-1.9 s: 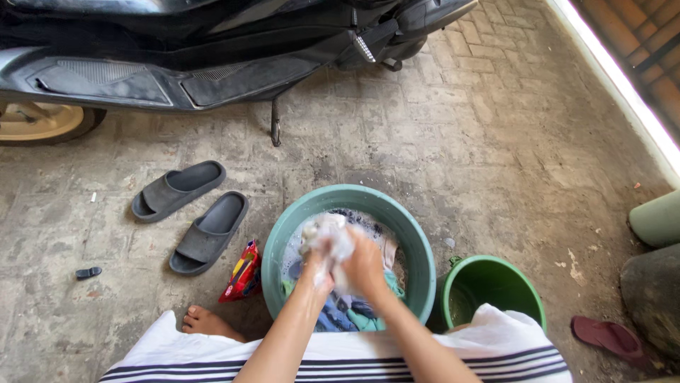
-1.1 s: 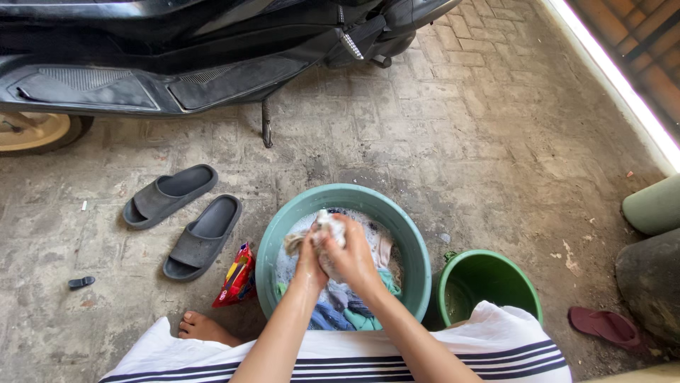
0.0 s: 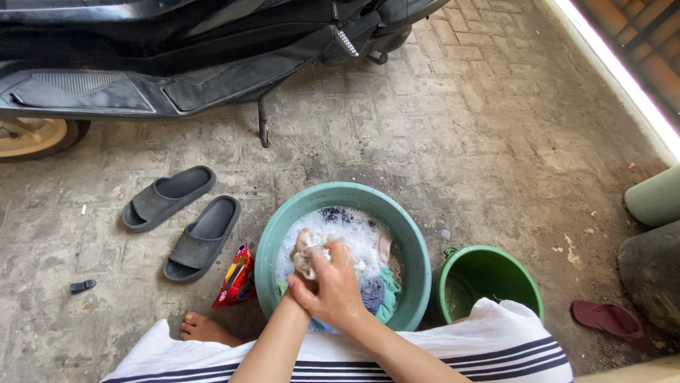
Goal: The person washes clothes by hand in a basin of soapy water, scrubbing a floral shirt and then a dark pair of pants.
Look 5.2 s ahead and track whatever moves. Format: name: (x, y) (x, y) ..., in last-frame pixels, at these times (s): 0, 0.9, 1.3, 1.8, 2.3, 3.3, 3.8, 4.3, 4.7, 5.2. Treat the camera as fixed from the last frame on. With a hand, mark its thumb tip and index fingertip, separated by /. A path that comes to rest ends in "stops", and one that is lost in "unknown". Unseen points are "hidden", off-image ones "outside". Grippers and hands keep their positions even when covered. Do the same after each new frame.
white floral shirt: (310, 259) (351, 274) (326, 267) (335, 255) (340, 259) (333, 241) (340, 251) (329, 233) (323, 241) (321, 240)
left hand: (312, 236)/(333, 245) (340, 220)/(338, 224) (319, 221)/(331, 231) (319, 236)/(336, 234) (324, 223)/(337, 228) (336, 240)/(347, 240) (334, 229)/(339, 229) (343, 230)/(352, 238) (302, 220)/(325, 223) (303, 225)/(328, 226)
right hand: (299, 281)/(313, 261) (338, 230)/(334, 235) (323, 268)/(319, 243) (331, 229)/(340, 225) (343, 224)/(346, 229) (341, 226)/(345, 241) (349, 222)/(357, 236) (340, 221)/(343, 208) (302, 267)/(304, 248) (311, 248)/(322, 241)

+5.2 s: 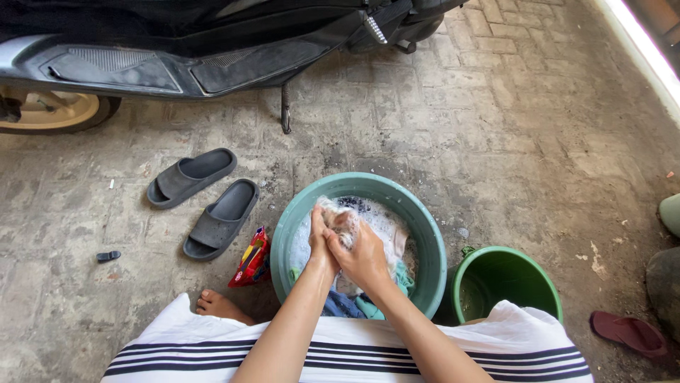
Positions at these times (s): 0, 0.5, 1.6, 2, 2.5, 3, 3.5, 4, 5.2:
white floral shirt: (340, 223) (368, 242) (351, 220) (353, 229) (364, 216) (344, 219) (345, 227) (365, 226) (351, 231)
left hand: (322, 208)/(346, 210) (351, 203)/(363, 215) (335, 208)/(351, 209) (334, 207)/(351, 211) (360, 197)/(368, 211) (341, 216)/(345, 207) (332, 210)/(344, 207) (351, 196)/(355, 195) (328, 212)/(347, 213)
right hand: (331, 231)/(341, 224) (367, 207)/(369, 201) (341, 216)/(360, 229) (360, 208)/(369, 228) (363, 215)/(365, 198) (342, 217)/(347, 217) (352, 213)/(355, 226) (353, 209)/(354, 185) (360, 227)/(355, 211)

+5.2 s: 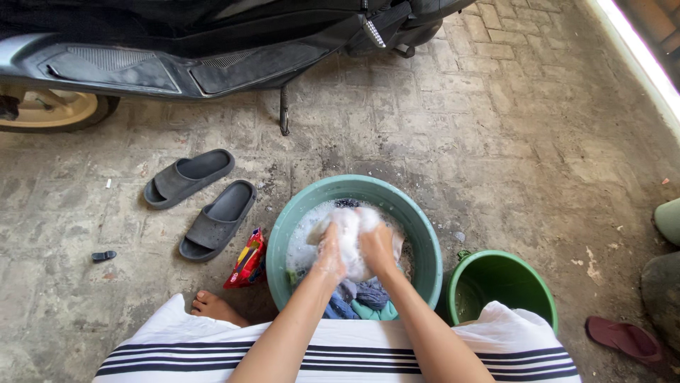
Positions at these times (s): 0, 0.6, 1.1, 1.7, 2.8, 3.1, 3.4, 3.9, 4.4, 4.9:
white floral shirt: (353, 234) (370, 234) (354, 221) (355, 227) (352, 223) (341, 226) (360, 228) (364, 219) (339, 216) (341, 225)
left hand: (330, 215)/(348, 216) (355, 205)/(349, 206) (340, 207)/(346, 216) (340, 205)/(350, 211) (342, 207)/(348, 211) (333, 205)/(343, 208) (349, 208)/(353, 210) (341, 199)/(362, 204) (334, 201)/(338, 209) (344, 207)/(346, 209)
right hand: (361, 230)/(356, 214) (358, 219)/(362, 202) (348, 215)/(357, 228) (369, 217)/(369, 220) (355, 225)/(356, 218) (337, 241)/(342, 232) (365, 218)/(364, 215) (354, 212)/(355, 204) (333, 237)/(336, 224) (340, 239)/(343, 230)

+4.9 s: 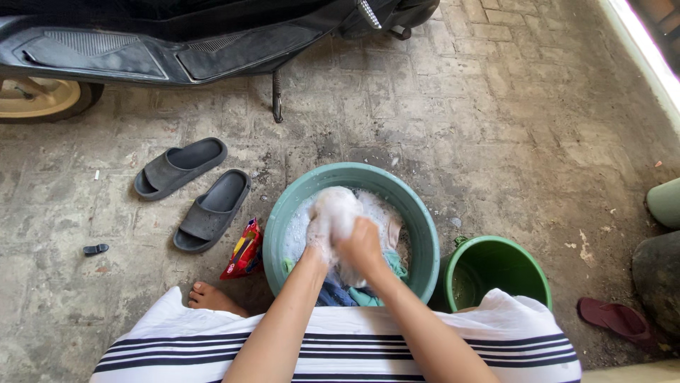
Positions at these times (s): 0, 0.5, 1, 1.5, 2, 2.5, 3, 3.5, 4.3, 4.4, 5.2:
white floral shirt: (338, 218) (360, 218) (340, 232) (337, 229) (352, 212) (363, 213) (345, 209) (339, 223) (370, 205) (370, 203) (339, 227)
left hand: (340, 199)/(343, 201) (354, 198)/(346, 192) (328, 208)/(354, 208) (325, 210)/(341, 214) (351, 203)/(346, 200) (355, 194)/(341, 188) (341, 205)/(345, 208) (335, 219)/(332, 207) (341, 186)/(361, 182) (353, 201)/(368, 204) (338, 210)/(351, 212)
right hand: (337, 232)/(340, 223) (366, 196)/(359, 182) (324, 243)/(317, 217) (333, 246)/(338, 231) (364, 213)/(361, 212) (359, 204)/(362, 185) (340, 224)/(341, 218) (331, 230)/(338, 226) (366, 206)/(367, 187) (361, 198)/(365, 180) (332, 244)/(339, 242)

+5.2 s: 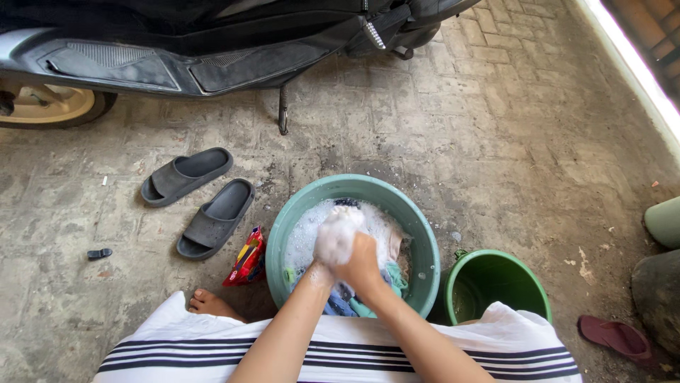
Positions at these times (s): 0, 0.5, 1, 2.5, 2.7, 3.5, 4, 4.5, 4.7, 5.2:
white floral shirt: (340, 230) (355, 223) (365, 225) (362, 218) (365, 205) (347, 226) (343, 223) (353, 226) (361, 221) (355, 220)
left hand: (339, 212)/(351, 216) (364, 206)/(347, 201) (366, 213)/(338, 203) (345, 188)/(363, 195) (343, 180)/(362, 178) (335, 204)/(365, 198) (326, 215)/(340, 208) (343, 203)/(352, 208) (349, 206)/(356, 208) (320, 198)/(341, 200)
right hand: (332, 246)/(339, 245) (368, 215)/(369, 194) (359, 218)/(364, 194) (369, 207)/(361, 202) (375, 193)/(367, 181) (330, 234)/(339, 219) (338, 240)/(341, 229) (365, 214)/(366, 207) (381, 196)/(387, 188) (337, 217)/(349, 189)

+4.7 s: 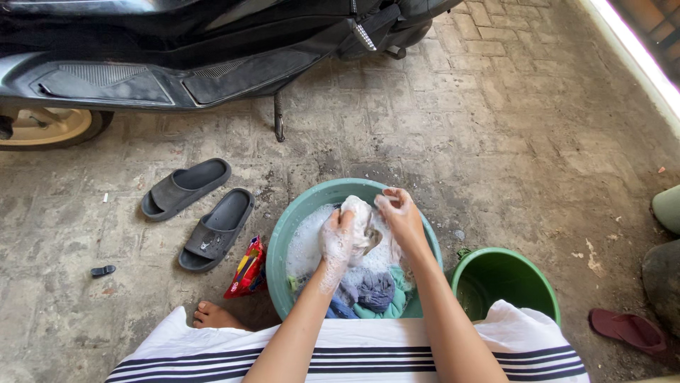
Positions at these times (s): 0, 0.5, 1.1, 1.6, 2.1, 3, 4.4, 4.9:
white floral shirt: (359, 226) (352, 224) (353, 222) (361, 225) (371, 231) (337, 230) (346, 228) (340, 235)
left hand: (346, 211)/(354, 213) (317, 204)/(338, 205) (336, 208)/(345, 207) (352, 222)/(349, 211) (359, 225)/(363, 221) (319, 225)/(328, 219) (324, 200)/(339, 201) (319, 207)/(325, 207)
right hand: (377, 199)/(383, 191) (333, 223)/(344, 193) (349, 222)/(352, 228) (365, 207)/(370, 209) (365, 204)/(366, 187) (327, 239)/(337, 237) (340, 225)/(345, 220) (339, 216)/(342, 218)

